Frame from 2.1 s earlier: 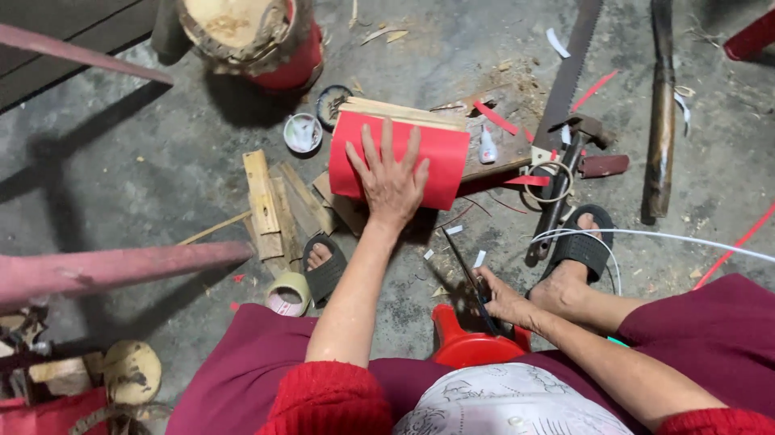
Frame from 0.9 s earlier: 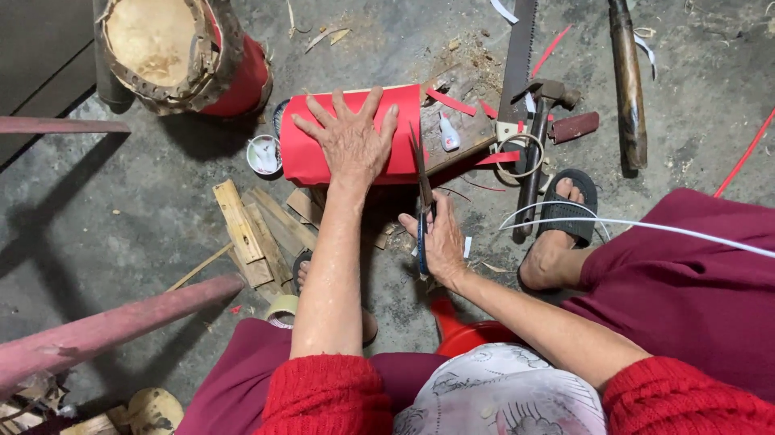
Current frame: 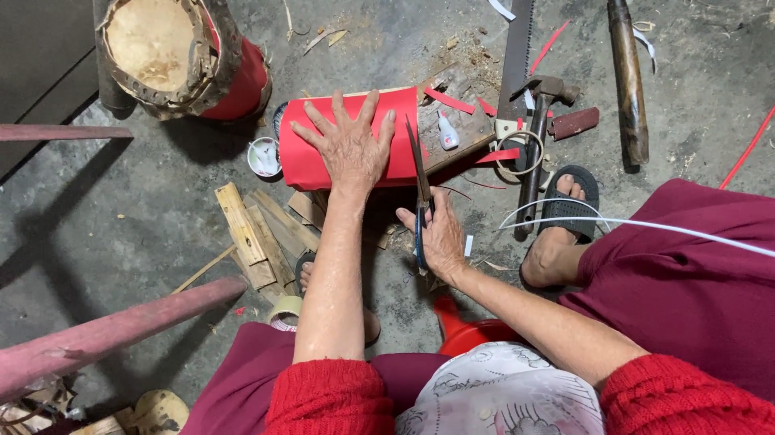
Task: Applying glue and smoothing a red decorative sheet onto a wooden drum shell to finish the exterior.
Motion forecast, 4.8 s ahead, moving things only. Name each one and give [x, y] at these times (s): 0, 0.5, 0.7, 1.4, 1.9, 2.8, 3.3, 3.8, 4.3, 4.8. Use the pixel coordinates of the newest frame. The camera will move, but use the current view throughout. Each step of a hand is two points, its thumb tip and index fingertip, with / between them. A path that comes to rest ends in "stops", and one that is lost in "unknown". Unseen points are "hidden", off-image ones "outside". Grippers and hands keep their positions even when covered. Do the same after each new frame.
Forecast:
black-handled scissors: [421, 193] [422, 193] [423, 194] [452, 233] [451, 243] [445, 258] stops
red decorative sheet: [350, 139] [350, 141] [351, 142] [352, 146] [352, 155] [357, 162] [362, 168] [366, 171] stops
wooden drum shell: [350, 132] [350, 132] [350, 132] [350, 132] [350, 132] [351, 148] [353, 160] [357, 163] stops
left hand: [391, 116]/[374, 97] [390, 119]/[374, 99] [391, 119]/[374, 99] [393, 125]/[377, 102] [395, 139]/[375, 110] [315, 159]/[292, 156] [321, 181]/[305, 189] [326, 188]/[312, 194] [317, 193]/[289, 192] [314, 188]/[311, 195]
right hand: [399, 208]/[425, 192] [398, 208]/[422, 195] [398, 208]/[420, 198] [434, 245]/[456, 229] [460, 244]/[467, 243] [392, 152]/[396, 143] [386, 134]/[398, 118] [396, 115]/[399, 113] [395, 118]/[399, 119] [396, 119]/[402, 122]

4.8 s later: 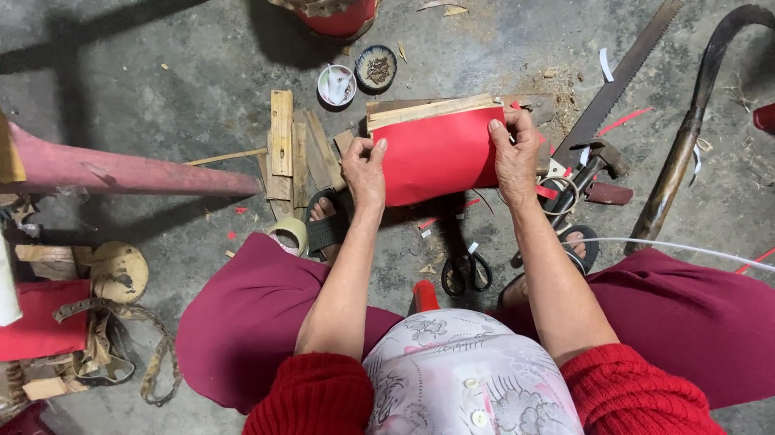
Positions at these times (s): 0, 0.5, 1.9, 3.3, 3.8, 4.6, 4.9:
left hand: [384, 141]/[378, 145] [383, 146]/[376, 150] [463, 165]/[449, 126] [484, 170]/[483, 133] [483, 170]/[483, 134] [492, 163]/[506, 135] [494, 159]/[506, 133]
right hand: [493, 121]/[496, 126] [483, 124]/[513, 99] [470, 137]/[474, 137] [494, 161]/[513, 135] [498, 152]/[505, 129] [503, 156]/[507, 133] [505, 167]/[506, 149]

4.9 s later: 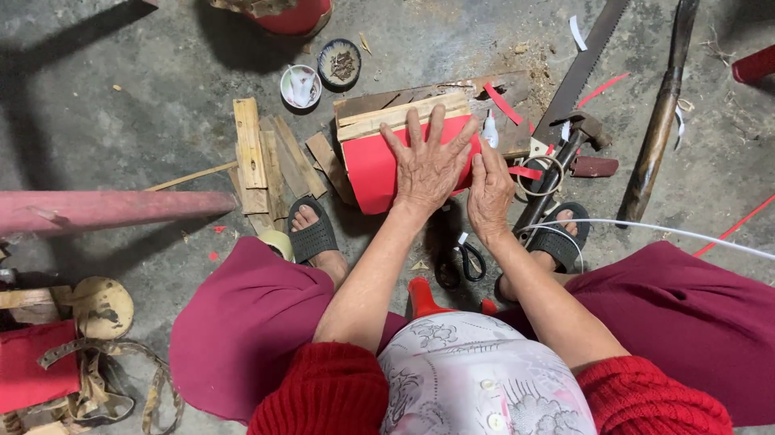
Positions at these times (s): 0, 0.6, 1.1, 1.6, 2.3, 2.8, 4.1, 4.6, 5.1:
red decorative sheet: [409, 162] [408, 163] [409, 162] [409, 162] [408, 159] [408, 160] [413, 171] [387, 162] [395, 144]
wooden drum shell: [406, 143] [405, 143] [406, 140] [405, 140] [406, 137] [406, 139] [409, 150] [402, 127] [410, 118]
left hand: [466, 149]/[474, 120] [471, 145]/[477, 123] [478, 147]/[475, 122] [480, 147]/[475, 122] [481, 149]/[473, 123] [484, 151]/[473, 121] [362, 150]/[324, 144] [323, 89]/[335, 120] [346, 66]/[348, 105]
right hand: [478, 155]/[477, 137] [476, 165]/[479, 146] [479, 190]/[495, 164] [467, 186]/[481, 163] [467, 193]/[479, 170] [470, 185]/[480, 161] [466, 131]/[464, 132] [437, 187]/[435, 180] [442, 169]/[439, 162]

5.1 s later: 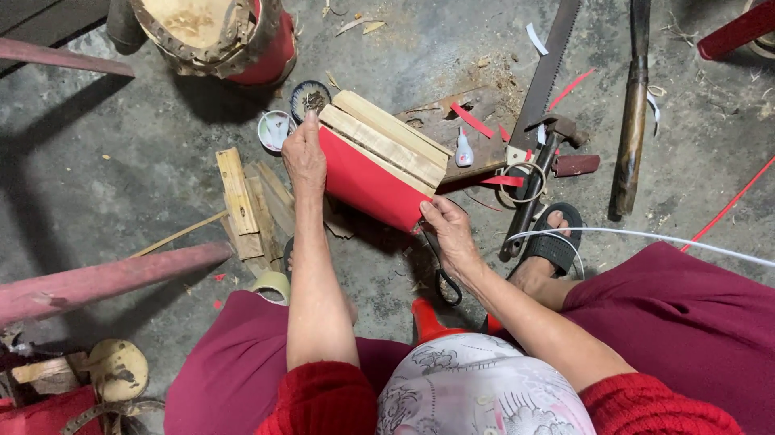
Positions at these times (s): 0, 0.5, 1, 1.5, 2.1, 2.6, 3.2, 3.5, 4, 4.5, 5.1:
red decorative sheet: [369, 181] [370, 172] [364, 169] stops
small white glue bottle: [463, 150] [463, 150] [463, 150] [463, 150] [463, 150] [463, 150] [462, 149] [484, 149] [464, 184] [452, 198] [451, 203]
left hand: [311, 115]/[320, 150] [346, 151]/[322, 126] [408, 189]/[411, 159] [413, 188]/[423, 167] [419, 189]/[429, 176] [415, 194]/[422, 184] [411, 197]/[421, 189] [414, 197]/[429, 189] stops
right hand: [418, 200]/[414, 192] [425, 189]/[421, 184] [427, 199]/[431, 185] [432, 201]/[437, 187] [428, 197]/[434, 190] [465, 172]/[477, 156] [459, 162]/[473, 156] [480, 157]/[488, 154] [465, 177]/[471, 174] [446, 194]/[455, 188] [445, 197]/[452, 193]

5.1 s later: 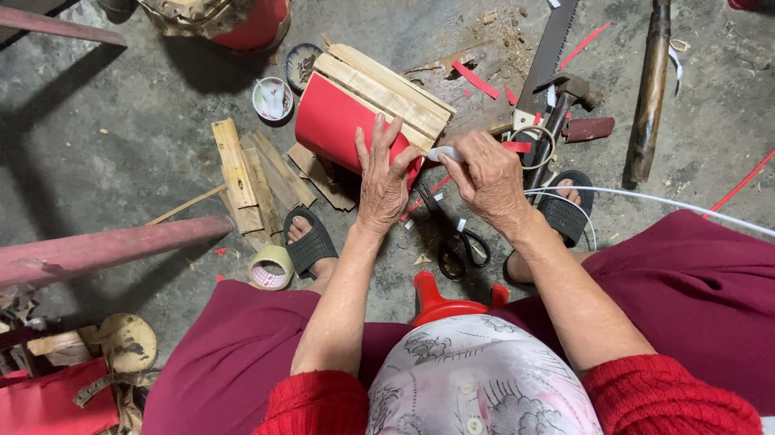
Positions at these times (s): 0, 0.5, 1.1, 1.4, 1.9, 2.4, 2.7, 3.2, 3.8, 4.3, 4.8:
small white glue bottle: [444, 153] [447, 151] [454, 146] [451, 146] [452, 149] [454, 146] [449, 153] [444, 163] [447, 158] [425, 165] [416, 162]
left hand: [415, 157]/[420, 150] [415, 157]/[420, 149] [408, 155]/[410, 148] [411, 156]/[410, 155] [409, 161]/[417, 125] [409, 161]/[413, 115] [413, 163]/[404, 109] [417, 165]/[416, 111] [417, 167]/[414, 145] [417, 169]/[411, 144] [406, 168]/[409, 152]
right hand: [442, 153]/[449, 149] [444, 150]/[450, 145] [460, 143]/[459, 144] [456, 141]/[457, 143] [458, 144]/[456, 146] [469, 144]/[460, 146] [466, 148]/[454, 149] [461, 157]/[451, 158] [461, 154]/[461, 151] [437, 161]/[440, 155] [431, 158]/[439, 155]

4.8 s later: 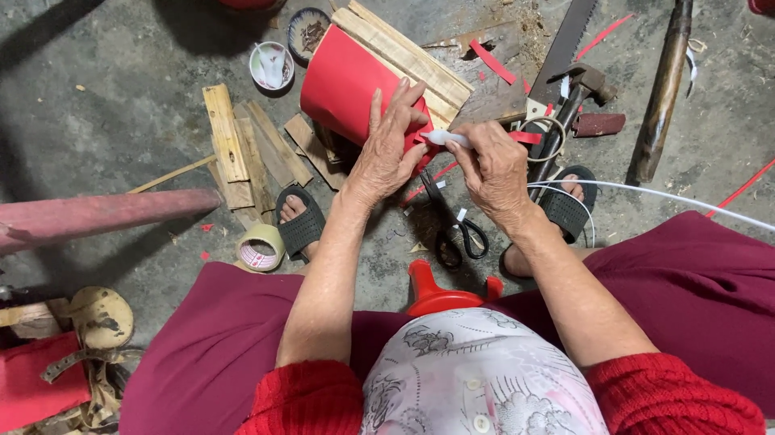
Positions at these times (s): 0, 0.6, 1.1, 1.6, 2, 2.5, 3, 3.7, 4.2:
left hand: [418, 149]/[425, 131] [421, 147]/[427, 122] [421, 148]/[434, 110] stops

